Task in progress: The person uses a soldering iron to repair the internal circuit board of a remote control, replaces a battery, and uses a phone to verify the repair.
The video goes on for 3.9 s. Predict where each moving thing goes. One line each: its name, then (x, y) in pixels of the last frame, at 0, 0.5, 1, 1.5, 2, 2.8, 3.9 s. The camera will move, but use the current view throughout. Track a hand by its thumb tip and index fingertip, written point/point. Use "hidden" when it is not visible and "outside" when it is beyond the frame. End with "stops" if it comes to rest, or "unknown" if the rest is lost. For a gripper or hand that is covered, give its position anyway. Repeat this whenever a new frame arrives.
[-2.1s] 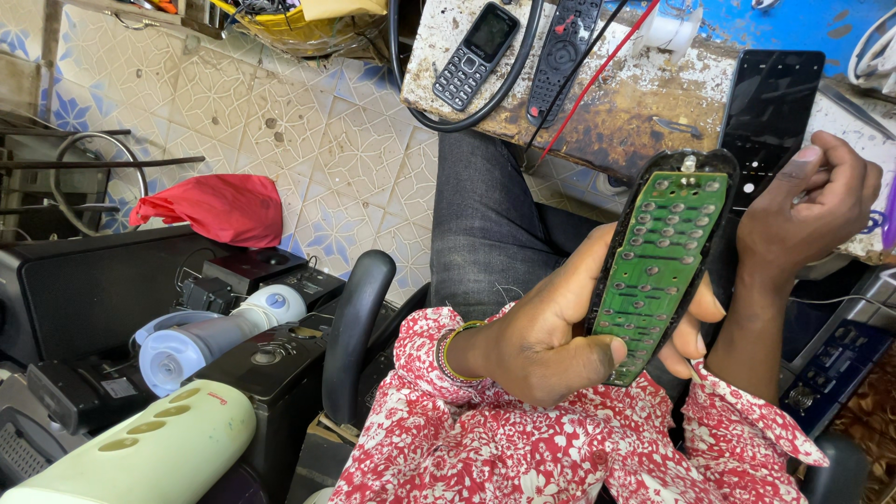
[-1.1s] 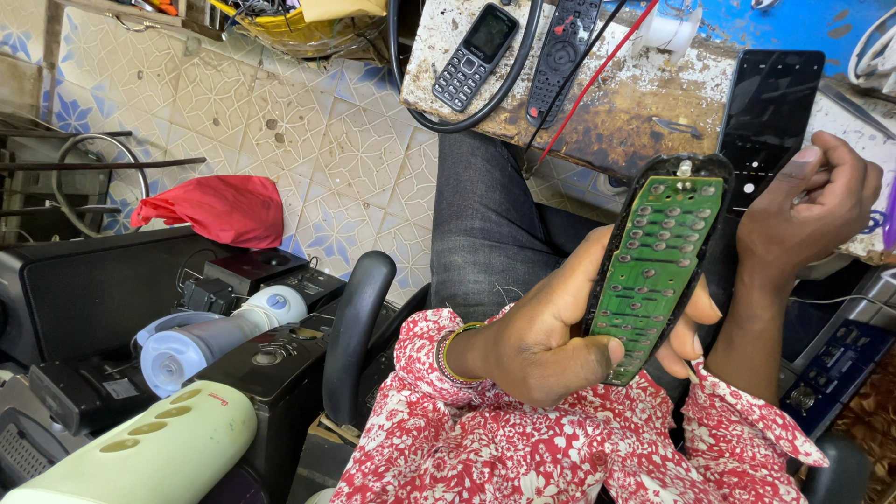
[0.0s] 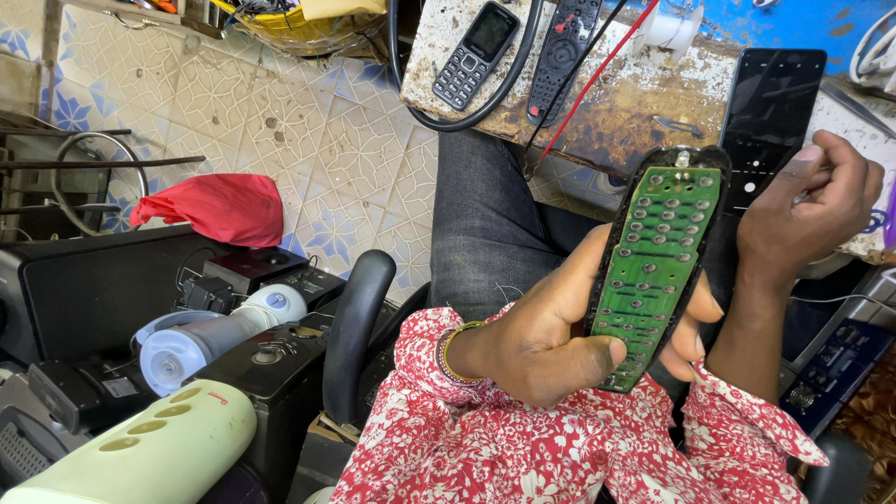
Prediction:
opened black remote control with green circuit board: (652, 265) (652, 261) (652, 260) (648, 258) (648, 259) (637, 237) (644, 242)
left hand: (633, 346)/(680, 260) (626, 351)/(679, 262) (626, 352)/(679, 262) (623, 350)/(674, 256) (628, 337)/(670, 263) (596, 309)/(662, 236) (594, 312)/(670, 237)
right hand: (819, 150)/(819, 134) (819, 150)/(817, 134) (819, 150)/(817, 134) (818, 151)/(817, 136) (836, 167)/(831, 146) (616, 370)/(587, 345) (618, 376)/(594, 363)

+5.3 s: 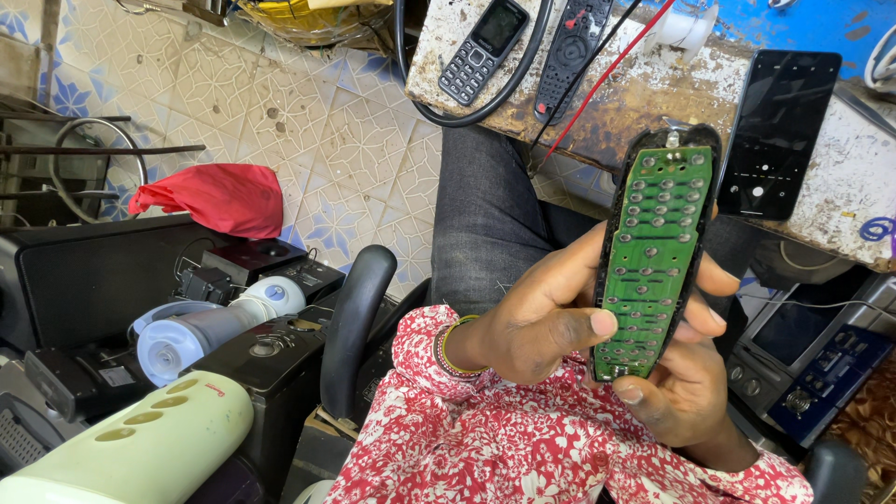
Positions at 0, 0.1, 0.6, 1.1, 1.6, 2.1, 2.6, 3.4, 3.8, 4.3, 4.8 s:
opened black remote control with green circuit board: (652, 251) (651, 248) (647, 240) (646, 231) (663, 203) (664, 199) (664, 202) (661, 197) (658, 195) (666, 197) (671, 198)
left hand: (609, 324)/(684, 254) (608, 323)/(684, 246) (614, 321)/(680, 247) (613, 319)/(682, 245) (628, 314)/(685, 252) (628, 318)/(690, 263) (631, 320)/(692, 270) (626, 322)/(686, 263) (627, 322)/(684, 261) (611, 313)/(689, 255) (613, 313)/(688, 256)
right hand: (625, 384)/(605, 353) (624, 385)/(604, 369) (623, 382)/(602, 370) (625, 380)/(606, 361) (626, 364)/(603, 349) (624, 365)/(603, 342) (626, 367)/(602, 349) (628, 369)/(601, 348) (621, 373)/(600, 351) (626, 376)/(601, 360) (629, 375)/(603, 361)

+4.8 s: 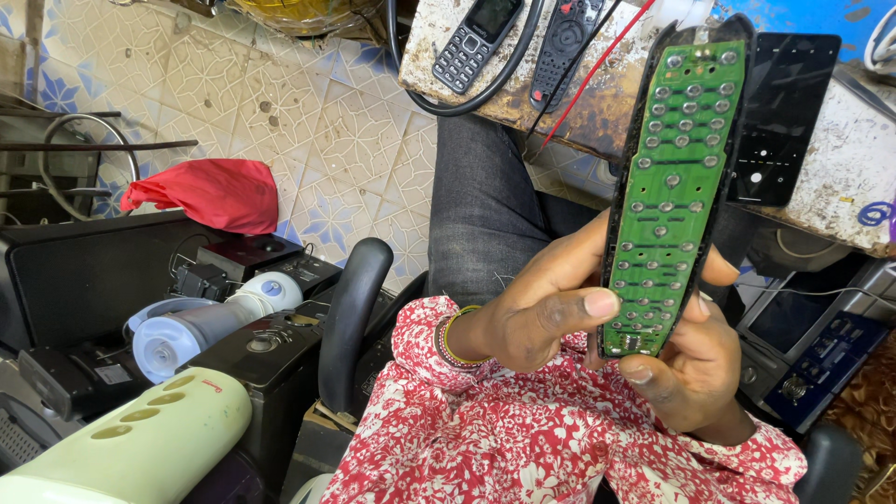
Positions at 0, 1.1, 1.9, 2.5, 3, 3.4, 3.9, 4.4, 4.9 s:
left hand: (614, 299)/(690, 240) (616, 295)/(689, 244) (612, 294)/(684, 236) (616, 295)/(685, 239) (617, 299)/(694, 242) (618, 303)/(695, 247) (619, 345)/(698, 246) (634, 342)/(688, 260) (644, 337)/(684, 272)
right hand: (630, 363)/(603, 350) (632, 361)/(602, 351) (634, 363)/(607, 353) (639, 367)/(606, 355) (639, 367)/(605, 358) (639, 368)/(606, 358) (634, 359)/(618, 330) stops

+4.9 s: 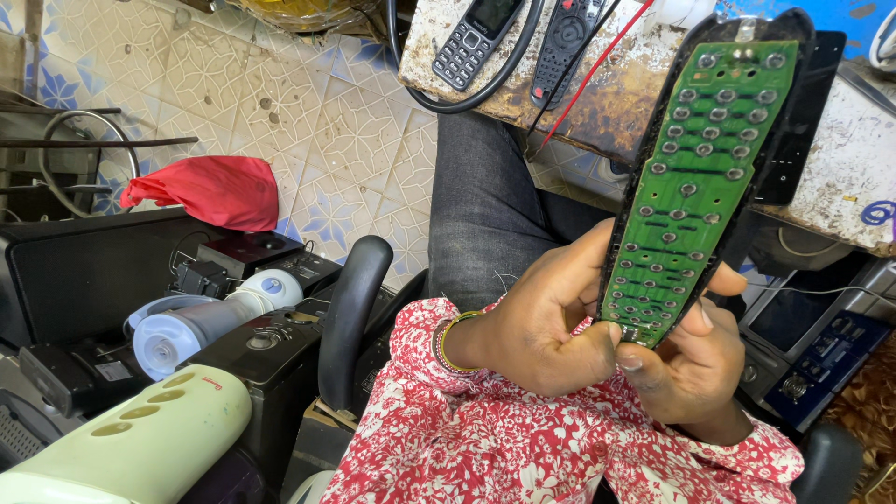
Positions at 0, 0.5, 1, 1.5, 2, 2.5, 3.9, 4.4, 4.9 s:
opened black remote control with green circuit board: (692, 185) (687, 183) (681, 182) (668, 180) (673, 174) (690, 211) (694, 202) (690, 199) (682, 194)
left hand: (652, 338)/(693, 272) (644, 332)/(692, 267) (646, 334)/(693, 260) (650, 330)/(679, 250) (642, 327)/(686, 245) (621, 359)/(691, 256) (591, 273)/(637, 186) (563, 212)/(597, 215) (599, 255)/(623, 198)
right hand: (629, 353)/(627, 330) (630, 353)/(627, 329) (632, 353)/(625, 325) (629, 348)/(622, 320) (632, 348)/(620, 313) (631, 355)/(623, 336) (633, 351)/(603, 334) (632, 351)/(595, 318) (629, 346)/(600, 333)

